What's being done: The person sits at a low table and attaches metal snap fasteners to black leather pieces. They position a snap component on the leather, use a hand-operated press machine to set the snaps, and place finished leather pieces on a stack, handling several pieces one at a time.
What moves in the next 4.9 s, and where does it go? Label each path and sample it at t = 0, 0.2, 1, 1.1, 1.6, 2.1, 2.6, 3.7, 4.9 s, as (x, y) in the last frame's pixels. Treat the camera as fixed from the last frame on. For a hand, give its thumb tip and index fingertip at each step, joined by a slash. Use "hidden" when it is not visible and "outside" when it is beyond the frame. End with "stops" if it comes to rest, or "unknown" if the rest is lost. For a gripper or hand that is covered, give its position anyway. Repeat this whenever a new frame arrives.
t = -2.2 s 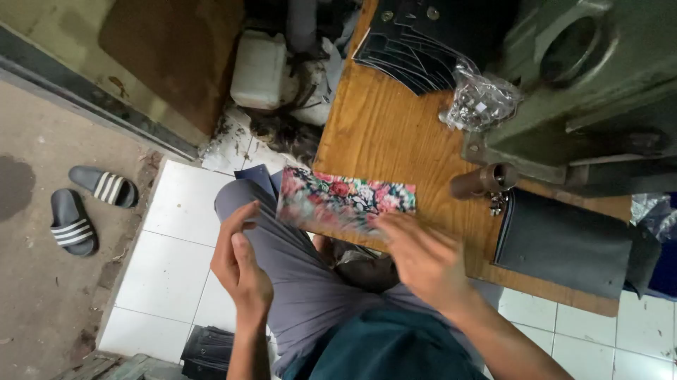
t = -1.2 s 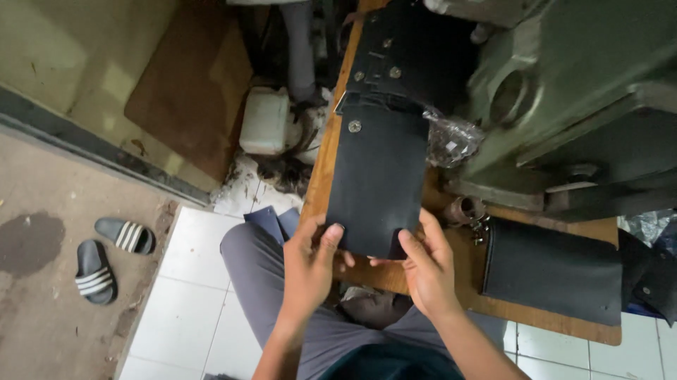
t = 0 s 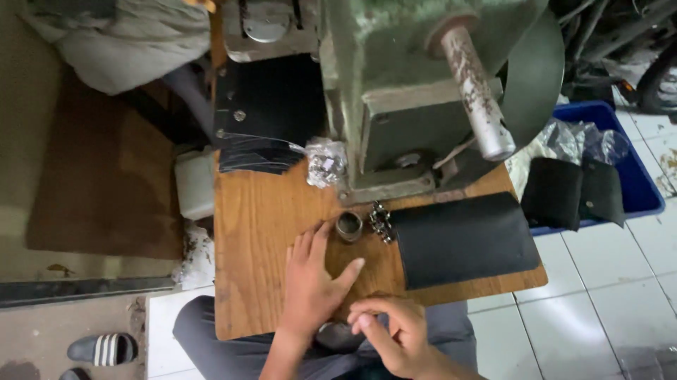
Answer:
short rusty metal pipe: (349, 226) (350, 221) (306, 175) stops
black leather piece with maroon back: (465, 240) (465, 240) (468, 234) (469, 232) (469, 236) (273, 255) (264, 265) stops
left hand: (358, 264)/(331, 221) (359, 233)/(333, 218) (411, 271)/(401, 247) (423, 276)/(409, 250) (405, 298)/(387, 259) (252, 314)/(237, 301) (252, 361)/(253, 371) (319, 356)/(377, 337) (333, 330)/(326, 330)
right hand: (364, 321)/(356, 310) (412, 307)/(409, 296) (517, 264)/(535, 232) (519, 261)/(534, 232) (528, 268)/(542, 246) (399, 241)/(404, 217) (368, 265)/(366, 257) (341, 329)/(328, 323) (308, 335)/(300, 352)

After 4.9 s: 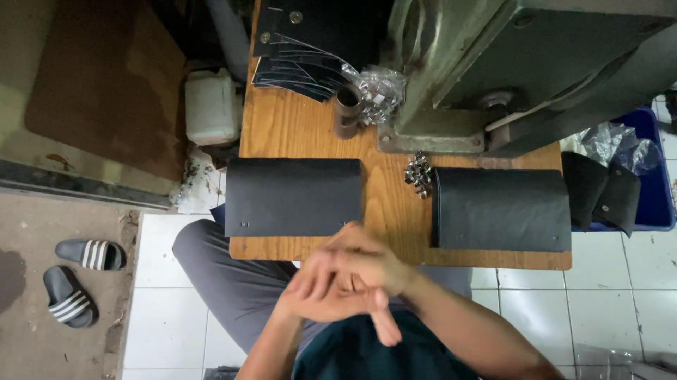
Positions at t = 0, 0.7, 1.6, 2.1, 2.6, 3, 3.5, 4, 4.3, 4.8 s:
small metal snap fastener: hidden hidden hidden hidden hidden hidden hidden hidden (402, 198) (358, 214)
small metal snap fastener: hidden hidden hidden hidden hidden hidden (424, 185) (430, 185) (411, 202) hidden
left hand: (334, 282)/(326, 282) (374, 284)/(381, 288) (387, 301)/(381, 329) (374, 269)/(404, 259) (350, 244)/(357, 240) (398, 205)/(406, 192) (395, 188)/(411, 169) (410, 199)/(411, 184) (403, 202)/(405, 187) (356, 213)/(360, 206)
right hand: (334, 272)/(319, 289) (371, 268)/(323, 272) (362, 296)/(333, 279) (382, 235)/(354, 264) (406, 187)/(410, 181) (415, 181)/(419, 176) (429, 183)/(424, 166) (434, 185)/(431, 173) (413, 206)/(412, 193) (393, 201)/(394, 191)

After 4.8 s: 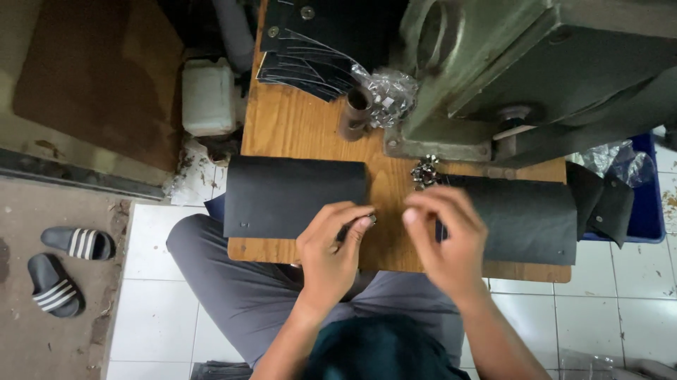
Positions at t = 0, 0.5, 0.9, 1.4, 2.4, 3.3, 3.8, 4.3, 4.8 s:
black leather piece with maroon back: (295, 198) (295, 198) (295, 198) (295, 198) (295, 198) (295, 198) (295, 198) (298, 203) (320, 204)
small metal snap fastener: (371, 218) (363, 240) (358, 249) (351, 246) (340, 240) (351, 266) (353, 259) (344, 241) (300, 256)
left hand: (370, 217)/(374, 210) (359, 243)/(362, 236) (352, 243)/(355, 245) (349, 241)/(350, 240) (336, 246)/(332, 239) (348, 268)/(343, 263) (336, 263)/(326, 246) (244, 225)/(231, 222) (279, 268)/(287, 253)
right hand: (407, 207)/(408, 196) (364, 244)/(367, 240) (354, 254)/(360, 252) (353, 272)/(355, 264) (376, 231)/(378, 207) (358, 275)/(357, 258) (358, 268)/(353, 246) (345, 249)/(345, 235) (310, 269)/(304, 254)

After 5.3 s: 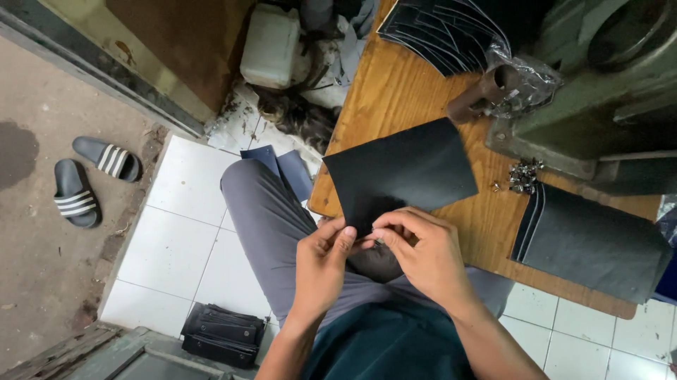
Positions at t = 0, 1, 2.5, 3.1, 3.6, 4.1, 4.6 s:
black leather piece with maroon back: (400, 173) (396, 172) (398, 161) (367, 162) (367, 167) (371, 192) (361, 180)
small metal snap fastener: (374, 232) (385, 220) (369, 216) (322, 205) (323, 208) (320, 216) (305, 212)
small metal snap fastener: (495, 187) (495, 187) (495, 187) (493, 181) (481, 189) (469, 197) (457, 205)
left hand: (352, 232)/(361, 220) (349, 229)/(357, 217) (355, 230)/(354, 212) (321, 209)/(322, 197) (325, 210)/(327, 194) (386, 203)/(381, 191) (396, 202)/(390, 189)
right hand: (377, 236)/(377, 227) (392, 227)/(393, 220) (376, 217)/(399, 223) (494, 186)/(502, 174) (456, 192)/(455, 179) (444, 194)/(441, 187) (468, 208)/(458, 195)

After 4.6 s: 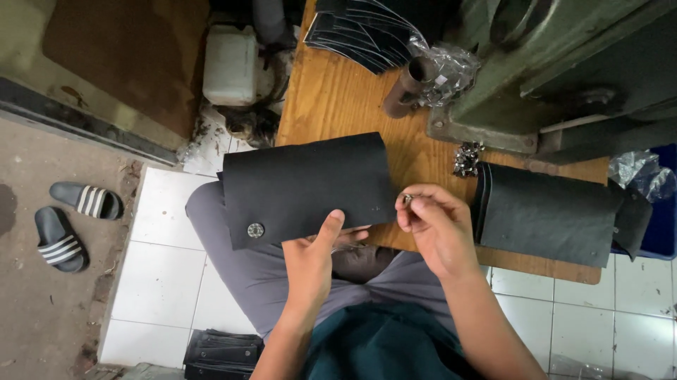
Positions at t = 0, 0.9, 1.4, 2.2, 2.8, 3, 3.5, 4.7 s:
short rusty metal pipe: (409, 88) (409, 88) (409, 88) (409, 88) (409, 88) (409, 88) (403, 84) (292, 175)
black leather piece with maroon back: (307, 190) (298, 193) (306, 205) (314, 207) (338, 201) (329, 179) (327, 181) (338, 179)
small metal snap fastener: (255, 230) (260, 251) (277, 272) hidden hidden (263, 154) (276, 180) (276, 180)
small metal snap fastener: (406, 199) (408, 210) (387, 211) (385, 207) (374, 160) (371, 145) (367, 139) hidden
left hand: (339, 207)/(336, 195) (346, 213)/(343, 200) (350, 235)/(348, 220) (353, 234)/(352, 226) (302, 263)/(315, 237) (267, 257)/(275, 240) (287, 235)/(287, 225) (312, 208)/(274, 172)
right hand: (416, 201)/(405, 190) (414, 213)/(409, 201) (391, 221)/(392, 215) (387, 215)/(396, 180) (395, 172)/(390, 163) (390, 146)/(387, 139) (385, 94)/(398, 54) (274, 183)/(255, 172)

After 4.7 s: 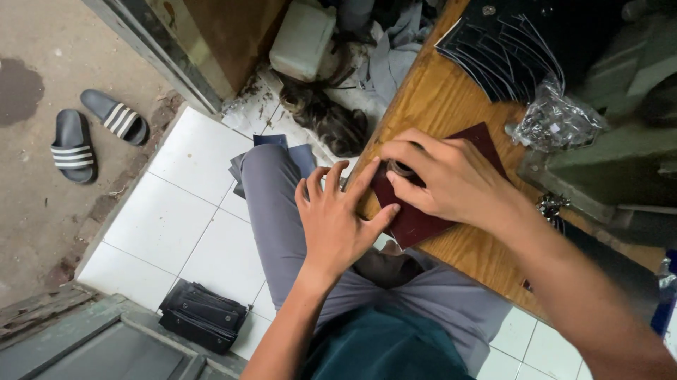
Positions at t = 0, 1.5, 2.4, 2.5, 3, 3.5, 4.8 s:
short rusty metal pipe: (402, 169) (421, 149) (397, 160) (407, 151) (419, 151) (410, 145) (415, 178)
left hand: (398, 207)/(378, 160) (392, 202)/(352, 165) (390, 202)/(351, 167) (389, 202)/(351, 167) (389, 200)/(347, 164) (388, 199)/(346, 163) (370, 180)/(364, 144)
right hand: (392, 171)/(381, 155) (421, 139)/(441, 120) (394, 150)/(408, 129) (403, 140)/(418, 119) (399, 147)/(413, 126) (401, 144)/(409, 123) (407, 170)/(415, 168)

